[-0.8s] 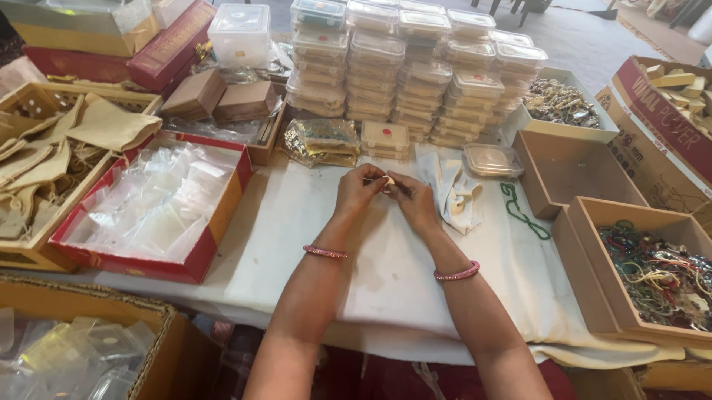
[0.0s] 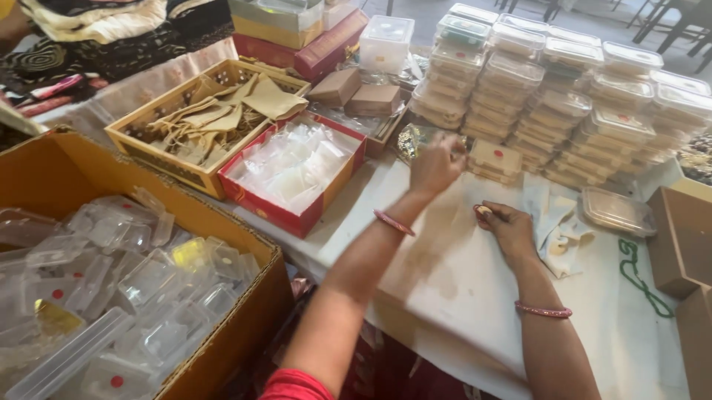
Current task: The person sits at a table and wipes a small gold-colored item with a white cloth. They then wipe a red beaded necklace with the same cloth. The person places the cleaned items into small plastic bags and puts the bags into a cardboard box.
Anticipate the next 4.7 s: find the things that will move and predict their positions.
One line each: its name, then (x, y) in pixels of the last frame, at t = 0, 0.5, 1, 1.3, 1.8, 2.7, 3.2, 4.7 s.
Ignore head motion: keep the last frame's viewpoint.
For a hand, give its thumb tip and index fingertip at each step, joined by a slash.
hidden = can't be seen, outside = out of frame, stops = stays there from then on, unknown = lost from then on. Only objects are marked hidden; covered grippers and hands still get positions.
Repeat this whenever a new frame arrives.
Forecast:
small clear plastic bag: hidden hidden (286, 128) (371, 117) (471, 188) (470, 198) stops
left hand: (467, 158)/(462, 151) (302, 162)/(296, 153) (289, 133)/(283, 130) (369, 96)/(372, 97) (464, 192)/(477, 161) (477, 193)/(475, 189) (475, 196)/(481, 195) (475, 195)/(474, 176)
right hand: (484, 213)/(481, 204) (484, 212)/(481, 204) (483, 214)/(480, 205) (487, 214)/(484, 206) (486, 211)/(483, 202) (484, 212)/(480, 200) (481, 215)/(477, 203) (496, 220)/(484, 200)

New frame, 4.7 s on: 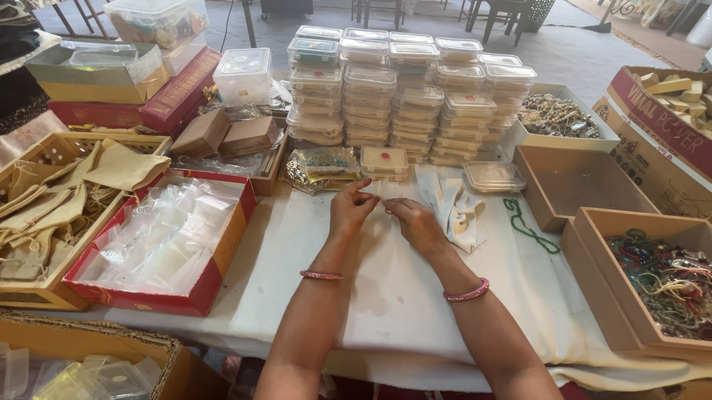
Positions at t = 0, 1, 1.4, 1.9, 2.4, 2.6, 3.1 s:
small gold-colored jewelry piece: (388, 211) hidden hidden hidden hidden (393, 197) hidden
small clear plastic bag: (375, 202) (384, 210) (381, 211) (376, 213) (377, 212) (374, 212) (386, 213)
left hand: (377, 198)/(371, 180) (385, 211)/(385, 199) (393, 243)/(390, 203) (383, 220)/(381, 203) (383, 219)/(380, 199) (376, 219)/(377, 198) (381, 219)/(385, 200)
right hand: (401, 215)/(385, 202) (396, 215)/(391, 209) (380, 233)/(384, 219) (396, 221)/(380, 212) (396, 215)/(381, 206) (401, 196)/(396, 190) (389, 214)/(392, 206)

